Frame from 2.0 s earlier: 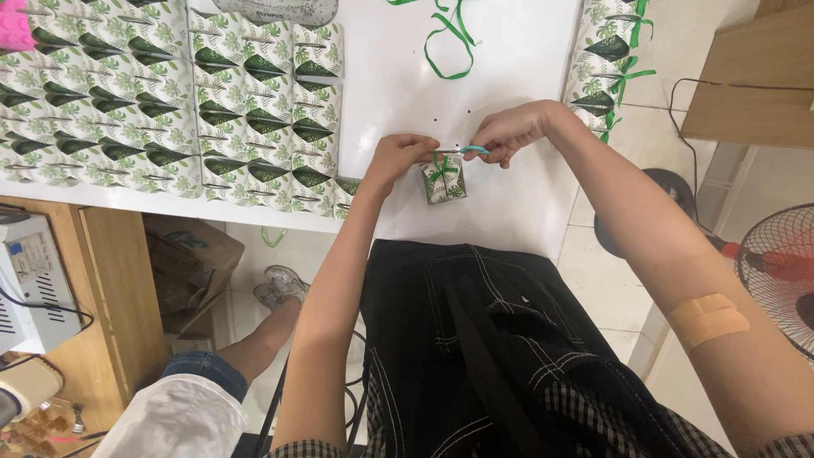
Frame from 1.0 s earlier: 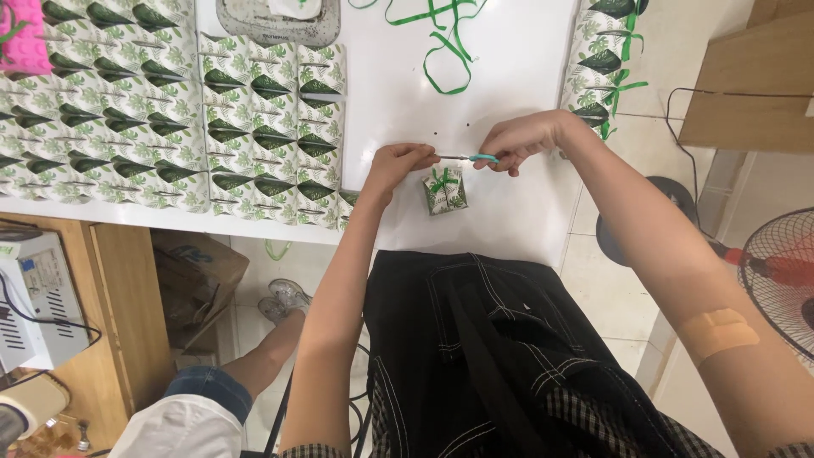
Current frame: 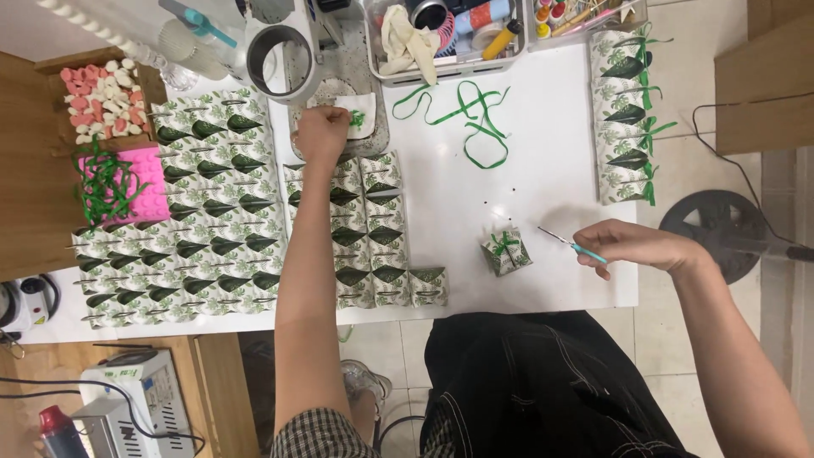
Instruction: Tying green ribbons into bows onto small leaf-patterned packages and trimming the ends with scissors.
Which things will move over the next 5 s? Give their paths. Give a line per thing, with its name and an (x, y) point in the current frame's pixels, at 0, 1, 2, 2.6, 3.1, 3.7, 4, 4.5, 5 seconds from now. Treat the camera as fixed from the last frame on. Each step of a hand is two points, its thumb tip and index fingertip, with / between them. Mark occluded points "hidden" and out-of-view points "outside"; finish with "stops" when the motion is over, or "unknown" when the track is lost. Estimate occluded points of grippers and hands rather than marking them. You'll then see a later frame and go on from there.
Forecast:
small teal-handled scissors: (574, 247) (561, 229) (536, 235) (535, 235) (535, 232) (540, 203) (578, 252) (658, 264) (651, 233)
leaf-patterned package: (505, 252) (518, 261) (513, 263) (511, 263) (510, 263) (510, 264) (511, 265) (593, 259) (601, 242)
left hand: (346, 115)/(344, 113) (507, 247)/(499, 239) (504, 244)/(502, 241) (503, 246)/(504, 244) (503, 246)/(503, 243) (532, 287)/(467, 252) (538, 279)/(485, 252) (586, 274)/(588, 247) (603, 261)/(578, 223)
right hand: (578, 260)/(605, 263) (570, 240)/(579, 247) (542, 237)/(550, 248) (544, 236)/(550, 249) (543, 234)/(552, 244) (545, 220)/(562, 216) (580, 266)/(588, 265) (649, 271)/(640, 274) (647, 235)/(630, 239)

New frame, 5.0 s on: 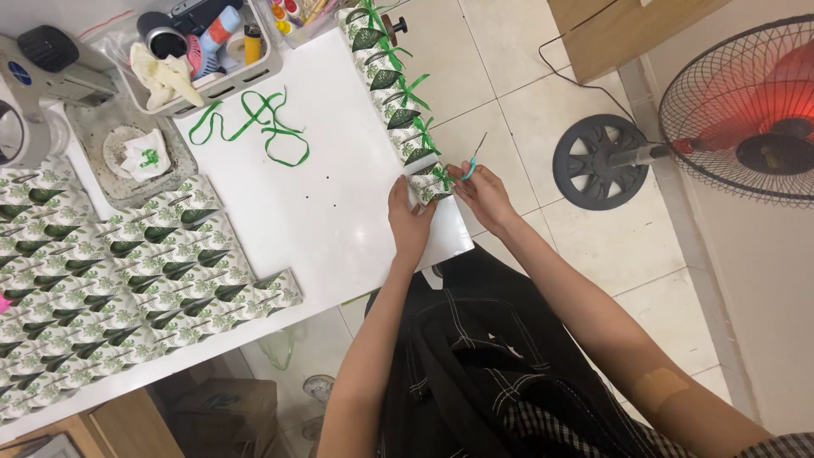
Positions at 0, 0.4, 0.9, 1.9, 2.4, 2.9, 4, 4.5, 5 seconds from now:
small teal-handled scissors: (473, 160) (459, 157) (461, 157) (456, 157) (483, 107) (459, 62) (472, 80) (496, 104) (328, 181)
left hand: (435, 201)/(401, 173) (430, 199)/(395, 169) (432, 201)/(398, 171) (436, 205)/(401, 170) (418, 198)/(383, 162) (358, 95)/(367, 93) (365, 118)/(372, 116) (366, 185)/(365, 175) (331, 242)/(328, 223)
right hand: (468, 163)/(461, 172) (455, 159)/(447, 167) (459, 157)/(451, 164) (454, 156)/(453, 165) (480, 110)/(469, 115) (456, 60)/(436, 66) (472, 81)/(451, 89) (489, 108)/(491, 115) (356, 174)/(366, 165)

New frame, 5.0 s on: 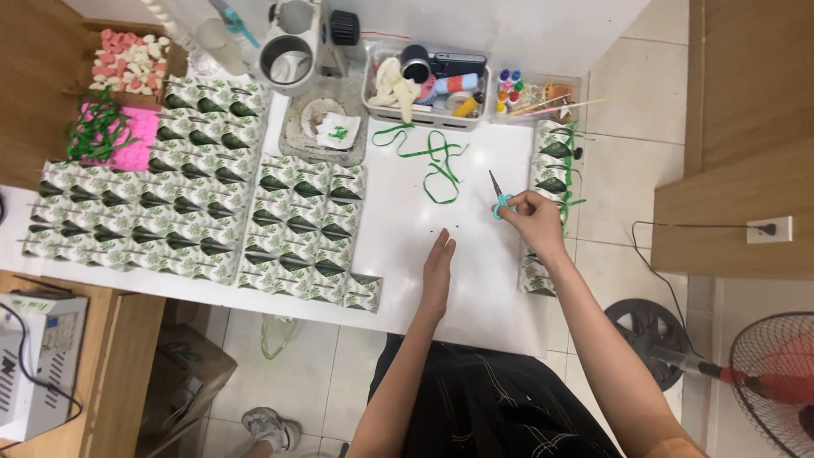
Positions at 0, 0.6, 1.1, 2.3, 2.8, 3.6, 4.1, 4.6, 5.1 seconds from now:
small teal-handled scissors: (500, 197) (486, 158) (494, 150) (473, 146) stops
green ribbon strip: (440, 190) (440, 190) (440, 190) (443, 191) (460, 217) (430, 209) (401, 160) stops
green ribbon strip: (444, 146) (444, 146) (444, 146) (444, 146) (444, 146) (444, 146) (444, 146) (445, 134) (478, 138)
left hand: (453, 244)/(446, 232) (418, 219)/(416, 208) (388, 219)/(393, 218) (388, 291)/(380, 276) (451, 222)/(452, 204) (342, 240)/(352, 249) (359, 182)/(366, 183) (391, 227)/(384, 220) (385, 277)/(343, 258)
right hand: (501, 210)/(510, 208) (482, 166)/(489, 174) (489, 161)/(498, 171) (451, 192)/(451, 190) (467, 214)/(465, 223) (513, 175)/(509, 170) (441, 119)/(445, 116) (447, 164)/(458, 155) (481, 140)/(486, 142)

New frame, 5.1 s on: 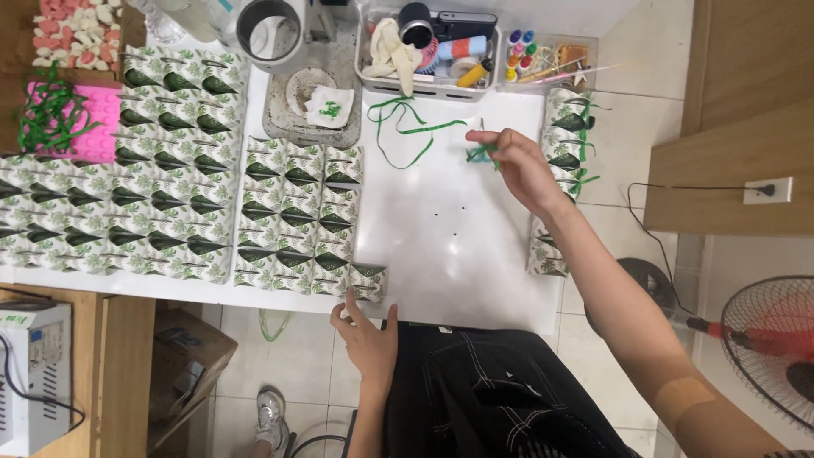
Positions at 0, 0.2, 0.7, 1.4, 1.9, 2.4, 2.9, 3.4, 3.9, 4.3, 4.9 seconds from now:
leaf-patterned package: (368, 282) (380, 290) (438, 253) (441, 261) (444, 267) (435, 273) stops
green ribbon strip: (487, 153) (514, 196) (470, 269) (449, 252) (455, 255) (441, 268) (440, 275) (446, 283) (444, 276) (443, 273) (448, 278)
left hand: (394, 308)/(346, 292) (396, 314)/(363, 292) (433, 277)/(424, 244) (432, 271)/(428, 250) (434, 267)/(430, 265) (407, 295)/(402, 298) (451, 306)/(448, 300) (447, 304)/(449, 293) (447, 303)/(450, 294) (446, 296)/(448, 286) (445, 289)/(442, 285)
right hand: (492, 158)/(498, 160) (528, 173)/(525, 180) (482, 268)/(476, 255) (451, 255)/(457, 252) (451, 261)/(447, 255) (480, 273)/(473, 265) (459, 285)/(457, 274) (456, 280)/(454, 270) (457, 277)/(452, 267) (459, 267)/(454, 273) (455, 284)/(454, 290)

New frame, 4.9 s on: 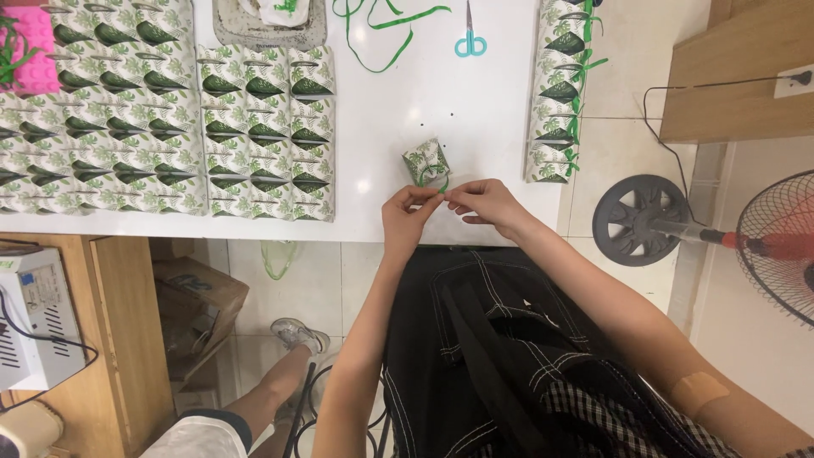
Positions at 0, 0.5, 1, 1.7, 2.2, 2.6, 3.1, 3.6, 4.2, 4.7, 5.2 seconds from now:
leaf-patterned package: (426, 163) (426, 163) (426, 163) (426, 163) (426, 163) (426, 163) (425, 181) (430, 220) (453, 183) (455, 168) (455, 160)
green ribbon strip: (441, 187) (437, 188) (437, 190) (432, 188) (427, 187) (427, 187) (430, 182) (415, 206) (440, 179) (444, 175) (442, 172)
left hand: (439, 196)/(435, 193) (436, 206)/(437, 207) (439, 208)/(441, 208) (401, 214)/(399, 210) (391, 209)/(389, 207) (383, 207)/(382, 206) (383, 200)/(380, 199) (425, 214)/(397, 173) (431, 190)/(413, 170) (422, 169)/(425, 183) (426, 169)/(436, 180)
right hand: (449, 193)/(449, 200) (452, 186)/(440, 182) (442, 191)/(440, 199) (470, 169)/(468, 173) (468, 162)/(468, 167) (470, 158)/(469, 164) (479, 162)/(474, 167) (436, 190)/(439, 168) (452, 187)/(461, 155) (458, 182)/(465, 164) (455, 177)/(461, 162)

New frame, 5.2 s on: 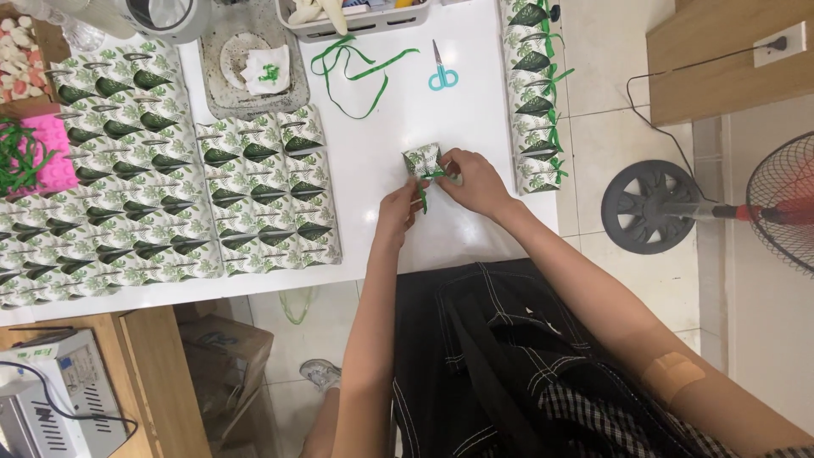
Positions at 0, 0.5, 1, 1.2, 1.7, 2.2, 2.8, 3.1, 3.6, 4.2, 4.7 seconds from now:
left hand: (414, 178)/(427, 187) (420, 183)/(423, 186) (421, 187)/(417, 184) (422, 187)/(417, 185) (429, 184)/(423, 184) (431, 181)/(427, 182) (425, 181)/(423, 182) (422, 177)/(421, 178) (441, 186)/(438, 180) (435, 186)/(436, 189) (443, 191)/(443, 186)
right hand: (441, 181)/(445, 165) (441, 180)/(443, 168) (438, 183)/(444, 168) (434, 186)/(442, 171) (437, 184)/(446, 167) (440, 180)/(442, 173) (451, 168)/(448, 164) (450, 160)/(447, 156) (454, 181)/(449, 168) stops

